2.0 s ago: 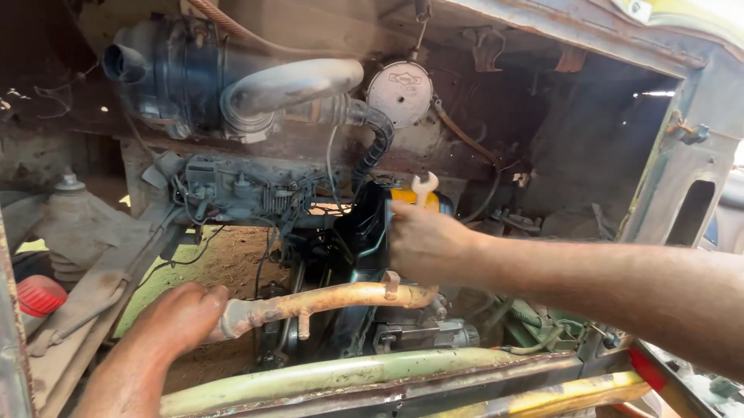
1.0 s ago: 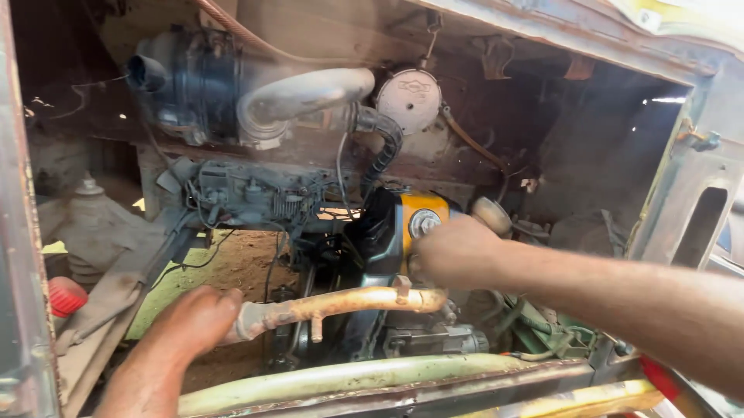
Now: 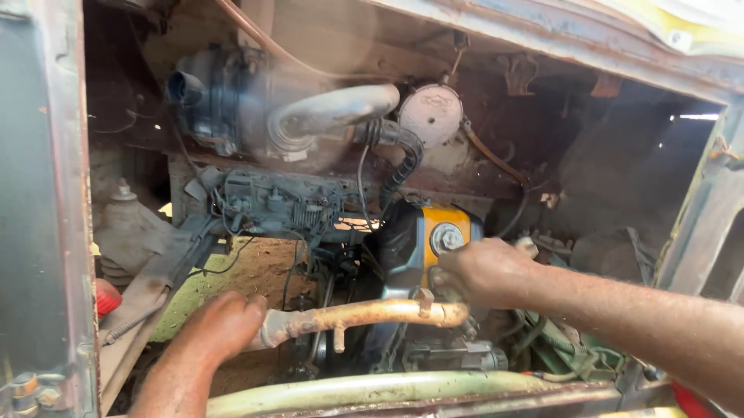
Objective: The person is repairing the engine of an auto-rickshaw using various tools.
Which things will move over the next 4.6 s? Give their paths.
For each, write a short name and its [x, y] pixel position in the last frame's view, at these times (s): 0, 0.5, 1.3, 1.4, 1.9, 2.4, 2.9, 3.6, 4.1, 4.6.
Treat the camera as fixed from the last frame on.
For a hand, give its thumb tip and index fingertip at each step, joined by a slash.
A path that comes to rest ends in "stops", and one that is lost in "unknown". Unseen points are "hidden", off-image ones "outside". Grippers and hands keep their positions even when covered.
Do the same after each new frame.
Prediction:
open-end spanner: [500, 260] [486, 208] [500, 226] [473, 214] [483, 250] [463, 209] [474, 214] [493, 253] [495, 256] [427, 219]
right hand: [439, 281]/[454, 277] [450, 270]/[470, 260] [452, 284]/[469, 266] [446, 282]/[480, 268] [431, 275]/[446, 267] [450, 277]/[467, 266] [441, 279]/[461, 264] [436, 274]/[451, 269] [434, 274]/[447, 269] [446, 276]/[442, 258]

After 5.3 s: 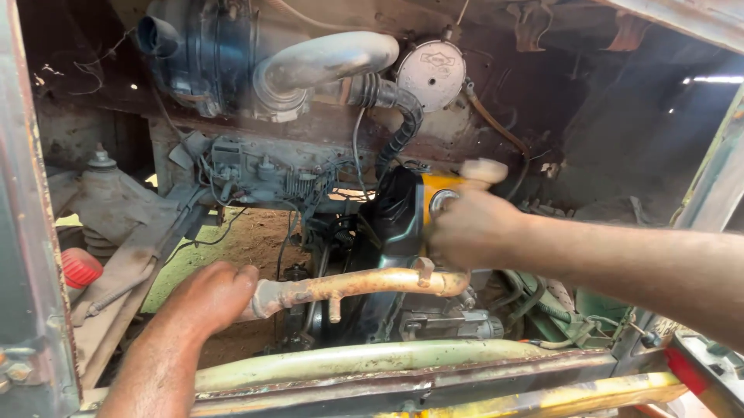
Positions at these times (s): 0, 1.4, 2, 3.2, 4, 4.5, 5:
open-end spanner: [474, 190] [497, 219] [490, 208] [468, 183] [468, 196] [462, 185] [468, 184]
left hand: [249, 269]/[235, 297] [248, 264]/[238, 279] [256, 267]/[244, 283] [254, 263]/[249, 288] [250, 267]/[241, 291] [247, 266]/[242, 296] [251, 263]/[236, 272]
right hand: [444, 256]/[461, 250] [441, 255]/[449, 241] [441, 263]/[454, 248] [449, 250]/[456, 231] [449, 258]/[459, 250] [445, 255]/[457, 245] [452, 256]/[464, 243]

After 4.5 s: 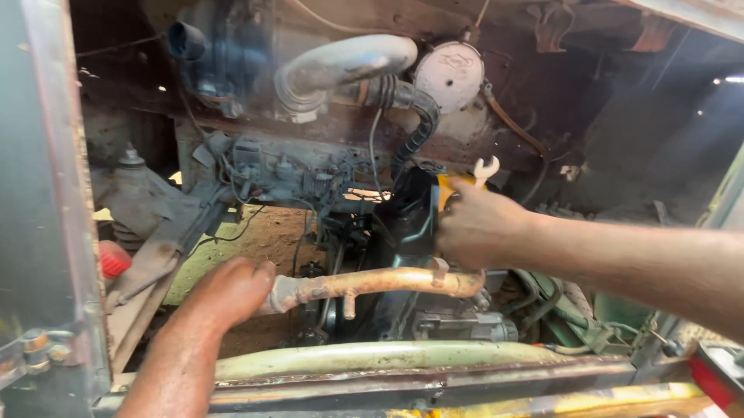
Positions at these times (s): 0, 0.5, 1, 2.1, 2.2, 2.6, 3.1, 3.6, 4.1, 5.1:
open-end spanner: [480, 186] [486, 185] [487, 186] [510, 200] [517, 232] [488, 185] [509, 206] [507, 227] [489, 179] [452, 229]
left hand: [267, 263]/[262, 293] [271, 261]/[256, 270] [272, 264]/[260, 280] [272, 260]/[262, 280] [271, 261]/[260, 282] [270, 263]/[258, 283] [268, 259]/[261, 275] [273, 257]/[264, 278] [270, 257]/[260, 285] [269, 264]/[256, 292]
right hand: [462, 255]/[474, 246] [469, 257]/[482, 244] [478, 261]/[484, 247] [468, 251]/[473, 244] [457, 242]/[458, 230] [463, 252]/[482, 237] [476, 255]/[488, 245] [454, 240]/[473, 234] [471, 243]/[481, 233] [457, 247]/[469, 211]

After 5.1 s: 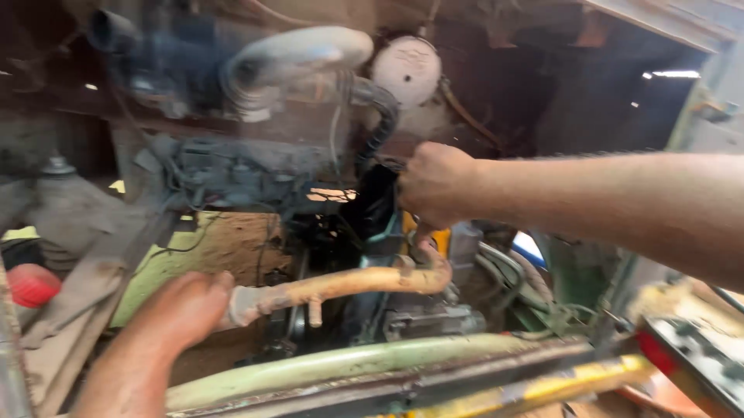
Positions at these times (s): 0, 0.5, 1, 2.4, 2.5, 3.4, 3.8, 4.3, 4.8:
open-end spanner: [420, 226] [449, 229] [413, 222] [447, 228] [440, 218] [416, 232] [410, 230] [443, 229] [404, 220]
left hand: [226, 274]/[213, 305] [217, 268]/[208, 311] [218, 270]/[209, 303] [214, 271]/[203, 302] [209, 270]/[204, 295] [208, 273]/[200, 296] [211, 274]/[203, 294] [208, 267]/[197, 281] [208, 270]/[203, 297]
right hand: [425, 244]/[435, 208] [436, 233]/[452, 225] [427, 235]/[434, 211] [436, 229]/[437, 221] [430, 221]/[437, 209] [415, 235]/[433, 219] [409, 243]/[414, 210] [436, 249]/[463, 234] [405, 226]/[422, 201]

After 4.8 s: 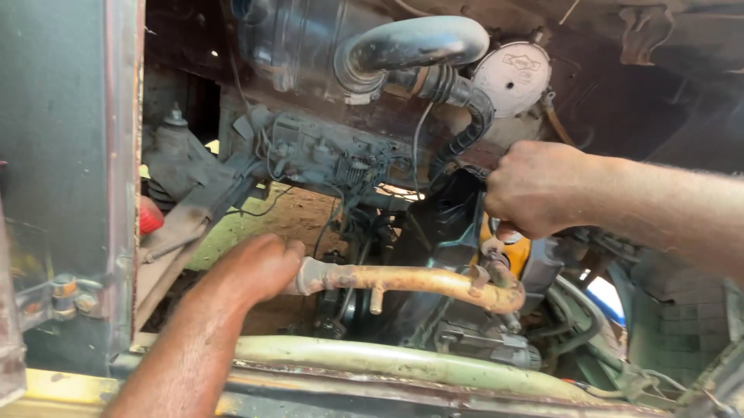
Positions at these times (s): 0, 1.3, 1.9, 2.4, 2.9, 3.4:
open-end spanner: [498, 232] [504, 238] [504, 243] [534, 245] [505, 241] [540, 244]
right hand: [498, 238]/[521, 215] [513, 249]/[538, 228] [517, 244]/[535, 232] [534, 251]/[558, 244] [518, 230]/[527, 223] [538, 249]/[546, 237]

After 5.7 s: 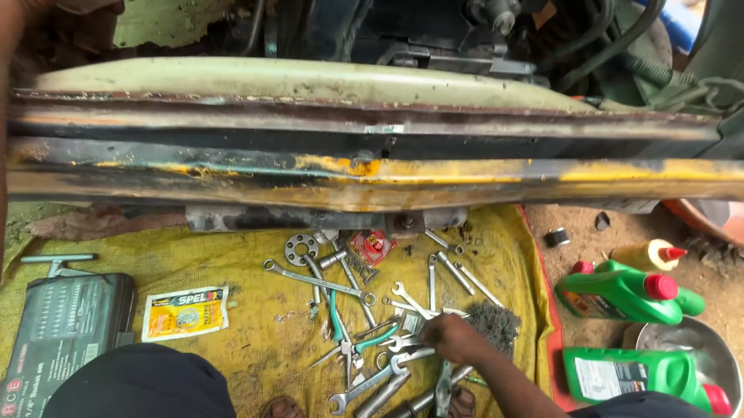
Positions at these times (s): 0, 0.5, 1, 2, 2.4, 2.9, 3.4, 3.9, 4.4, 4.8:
open-end spanner: [409, 340] [424, 359] hidden hidden hidden hidden hidden hidden hidden hidden
long offset ring spanner: [443, 389] [443, 389] [441, 313] outside hidden hidden hidden hidden outside hidden
right hand: [427, 340]/[423, 338] [468, 346]/[470, 326] [440, 292]/[443, 276] outside outside outside outside outside outside unknown

